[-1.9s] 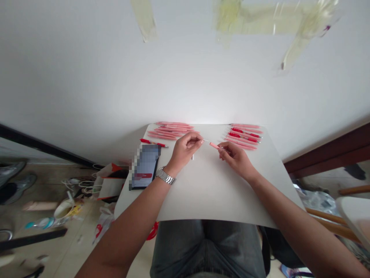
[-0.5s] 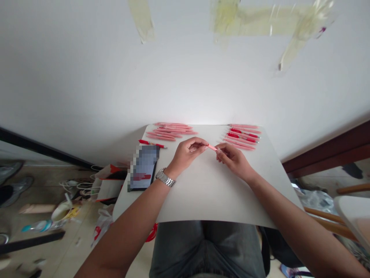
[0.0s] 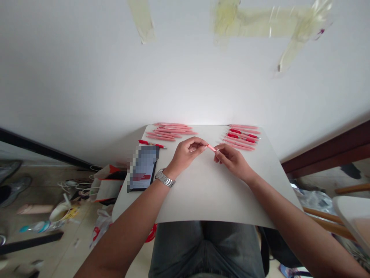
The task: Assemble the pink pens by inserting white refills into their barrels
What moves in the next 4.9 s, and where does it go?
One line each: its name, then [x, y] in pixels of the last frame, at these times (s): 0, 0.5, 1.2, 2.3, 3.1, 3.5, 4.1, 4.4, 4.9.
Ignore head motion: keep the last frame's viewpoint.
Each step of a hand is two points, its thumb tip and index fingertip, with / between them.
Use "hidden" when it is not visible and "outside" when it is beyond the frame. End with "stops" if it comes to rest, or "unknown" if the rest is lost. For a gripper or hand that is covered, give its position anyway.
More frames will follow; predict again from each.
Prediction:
pink pen barrel: [213, 150] [216, 151] [218, 149] [222, 145] [221, 145] [220, 146] [218, 147] stops
left hand: [208, 147]/[207, 146] [206, 146]/[205, 144] [202, 146]/[203, 145] [194, 147]/[192, 147] [196, 148]/[195, 150] [199, 144]/[199, 145] [202, 142]/[201, 145] [204, 144]/[203, 142] [203, 141]/[200, 141]
right hand: [217, 153]/[214, 152] [216, 154]/[216, 153] [217, 153]/[218, 152] [220, 148]/[222, 148] [220, 148]/[221, 148] [219, 150]/[220, 149] [218, 152]/[219, 151] stops

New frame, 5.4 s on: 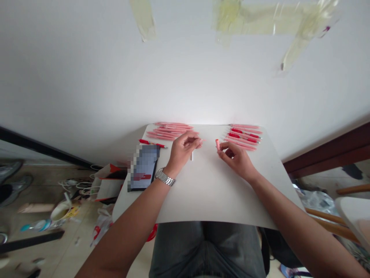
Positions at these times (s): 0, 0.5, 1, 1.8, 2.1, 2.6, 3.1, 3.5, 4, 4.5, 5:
small thin pink pen plunger: [201, 140] [203, 139] [205, 139] [206, 142] [208, 144] hidden hidden hidden hidden hidden hidden
left hand: [203, 140]/[200, 140] [202, 140]/[202, 137] [203, 141]/[202, 138] [205, 143]/[204, 141] [207, 146]/[206, 144] [208, 146]/[210, 144] [206, 145]/[207, 144] [206, 145]/[207, 145] [201, 144]/[202, 146] [197, 142]/[197, 144] [190, 140]/[191, 141]

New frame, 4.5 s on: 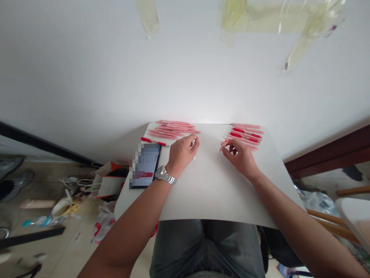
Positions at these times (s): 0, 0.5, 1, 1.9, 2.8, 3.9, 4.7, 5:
left hand: [199, 141]/[199, 143] [192, 138]/[193, 139] [188, 138]/[189, 138] [199, 141]/[199, 143] [209, 144]/[210, 141] [197, 137]/[200, 135] [190, 142]/[189, 142] [194, 143]/[192, 143]

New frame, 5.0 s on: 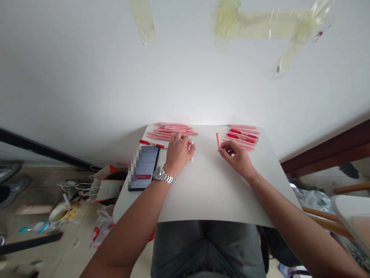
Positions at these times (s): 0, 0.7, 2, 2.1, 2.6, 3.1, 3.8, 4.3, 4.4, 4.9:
pink pen barrel: [219, 141] [218, 142] [217, 142] [217, 143] [214, 145] [214, 147] [212, 150] stops
white pen refill: [192, 150] [193, 147] [195, 140] [194, 138] [195, 141] [195, 137] [194, 135] [196, 136] [198, 137] [207, 144]
left hand: [192, 145]/[190, 145] [192, 148]/[191, 150] [193, 139]/[194, 141] [193, 138]/[193, 138] [197, 139]/[196, 137] [197, 137]/[198, 136] [195, 134]/[193, 135] [196, 135]/[195, 137] [198, 137]/[196, 138] [207, 145]/[206, 145]
right hand: [219, 150]/[221, 150] [219, 150]/[221, 150] [218, 151]/[220, 150] [218, 151]/[220, 150] [217, 154]/[218, 153] [216, 156]/[217, 154] [216, 158]/[217, 157] stops

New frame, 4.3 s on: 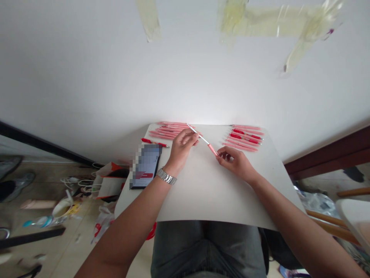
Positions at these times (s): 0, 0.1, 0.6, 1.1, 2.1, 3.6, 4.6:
white pen refill: [199, 135] [201, 137] [209, 144] [210, 147] [211, 147] [212, 144] [212, 144]
left hand: [199, 135]/[197, 136] [201, 136]/[199, 137] [210, 144]/[209, 145] [203, 138]/[202, 136] [204, 139]/[203, 138] [187, 147]/[189, 144] [188, 146]/[191, 144]

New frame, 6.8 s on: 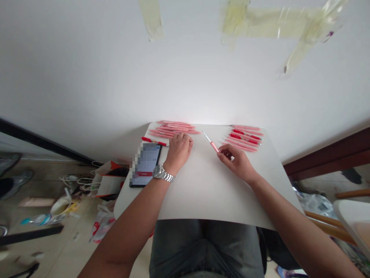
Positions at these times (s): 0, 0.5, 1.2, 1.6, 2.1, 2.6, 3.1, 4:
left hand: [190, 142]/[191, 144] [196, 137]/[199, 134] [195, 132]/[195, 130] [197, 133]/[195, 132] [197, 134]/[196, 132] [200, 135]/[198, 134] [204, 139]/[201, 135] [204, 140]/[201, 135]

